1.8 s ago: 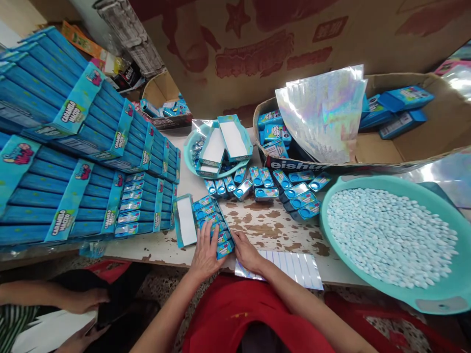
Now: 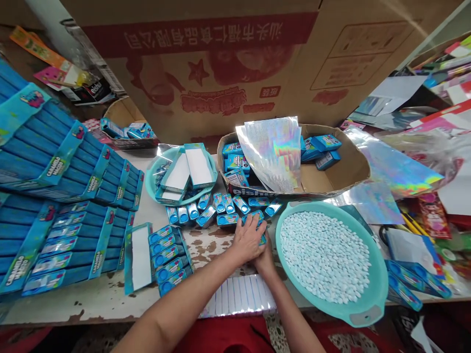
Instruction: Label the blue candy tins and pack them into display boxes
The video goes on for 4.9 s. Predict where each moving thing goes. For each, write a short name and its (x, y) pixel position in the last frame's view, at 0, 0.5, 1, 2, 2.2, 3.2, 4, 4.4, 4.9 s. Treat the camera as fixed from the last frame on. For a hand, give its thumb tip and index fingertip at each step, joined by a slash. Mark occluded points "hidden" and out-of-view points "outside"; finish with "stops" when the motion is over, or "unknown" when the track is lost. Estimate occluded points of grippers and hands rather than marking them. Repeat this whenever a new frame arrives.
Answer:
bunch of three blue candy tins: (256, 230) (252, 242) (252, 251) outside outside (135, 251) (140, 251) stops
bunch of three blue candy tins: hidden hidden hidden hidden hidden (215, 213) (218, 217) (215, 218) (223, 240)
blue display tray with white inside: (140, 257) (140, 257) (140, 257) (140, 263) (122, 285) (164, 277) (161, 274) stops
left hand: (265, 243)/(266, 222) (257, 260)/(263, 229) (253, 266)/(264, 237) outside outside (187, 249)/(178, 220) (224, 232)/(216, 219) (212, 237)/(214, 218) (220, 230)/(209, 216)
right hand: (248, 248)/(260, 227) (245, 248)/(255, 226) (249, 264)/(256, 246) (124, 307)/(121, 306) (115, 332)/(111, 331) (204, 275)/(193, 269) (223, 210)/(227, 201) (227, 213)/(225, 201) (229, 246)/(233, 230)

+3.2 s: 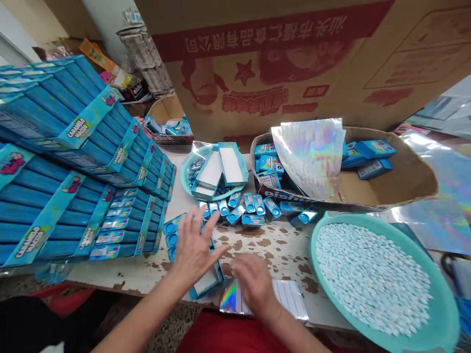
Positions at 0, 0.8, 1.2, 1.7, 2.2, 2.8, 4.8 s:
bunch of three blue candy tins: (252, 211) (249, 215) (246, 216) (255, 239) (254, 247) (252, 245) (196, 278)
left hand: (223, 242)/(217, 213) (254, 231)/(246, 217) (241, 235)/(244, 216) (252, 228)/(240, 214) (253, 268)/(255, 227) (250, 266)/(259, 230) (159, 247)/(180, 235)
right hand: (240, 270)/(229, 262) (254, 209)/(258, 200) (258, 212)/(256, 201) (260, 246)/(263, 231) (253, 259)/(252, 231) (252, 257)/(251, 234) (209, 234)/(194, 233)

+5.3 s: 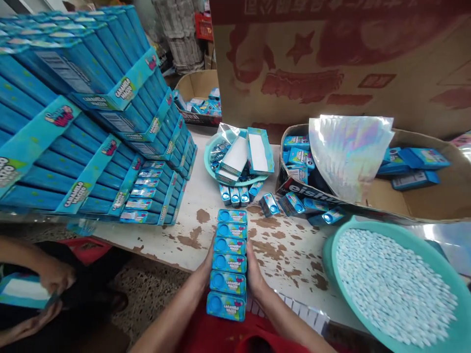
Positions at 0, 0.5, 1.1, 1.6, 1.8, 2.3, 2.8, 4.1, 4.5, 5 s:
bunch of three blue candy tins: (236, 210) (262, 206) stops
bunch of three blue candy tins: (238, 251) (260, 249) stops
blue display tray with white inside: (237, 235) (260, 233) stops
folded holographic sheet of white labels: (294, 311) (294, 311) (285, 335) (276, 328) (270, 329) (272, 311) (277, 309) (274, 302) (274, 302) (278, 302)
small white label: hidden hidden hidden hidden hidden hidden (246, 274) (253, 264) (255, 262) (254, 261)

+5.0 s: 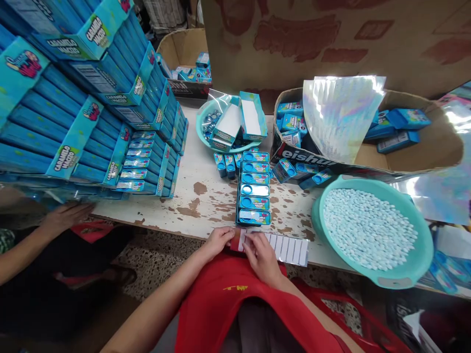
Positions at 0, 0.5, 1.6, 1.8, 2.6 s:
small white label: hidden (239, 234) (247, 201) stops
left hand: (237, 231)/(236, 238) (237, 234)/(234, 244) (240, 201)/(242, 196) (241, 198)/(242, 195) (248, 241)/(248, 249)
right hand: (246, 244)/(243, 238) (241, 243)/(237, 240) (256, 200)/(258, 204) (258, 198)/(260, 203) (298, 251)/(300, 253)

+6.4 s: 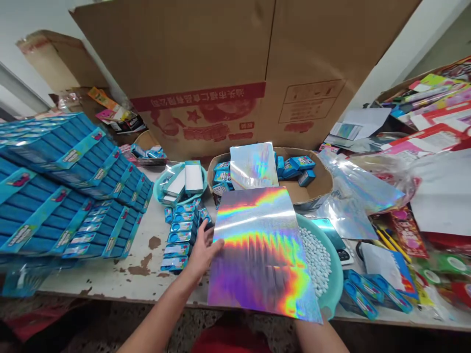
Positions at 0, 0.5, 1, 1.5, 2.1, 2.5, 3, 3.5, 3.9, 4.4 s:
large holographic label sheet: (261, 253) (269, 302) outside outside outside outside (193, 331) (198, 306) (200, 294) (202, 288)
left hand: (220, 240)/(206, 220) (230, 297)/(229, 266) outside outside outside (135, 352)/outside (156, 328)/(163, 330) (167, 295)/(177, 294) (219, 290)/(223, 284) (224, 278)/(223, 285)

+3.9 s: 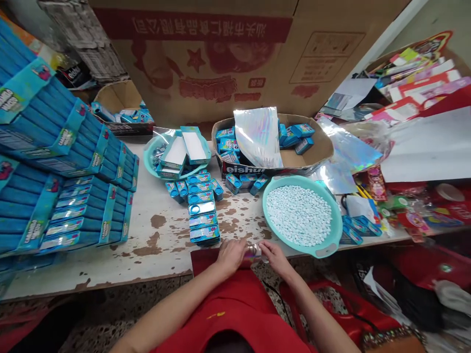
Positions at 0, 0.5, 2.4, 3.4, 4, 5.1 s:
large holographic label sheet: (227, 257) (225, 253) (215, 264) (227, 250) (216, 253) (216, 253)
small white label: hidden hidden hidden (253, 243) (203, 207) (197, 198)
left hand: (247, 249)/(247, 244) (248, 239)/(246, 245) unknown
right hand: (258, 242)/(256, 249) (258, 250)/(253, 237) (202, 203)/(213, 197) (259, 260)/(253, 253) (215, 205)/(215, 207) (242, 212)/(242, 209)

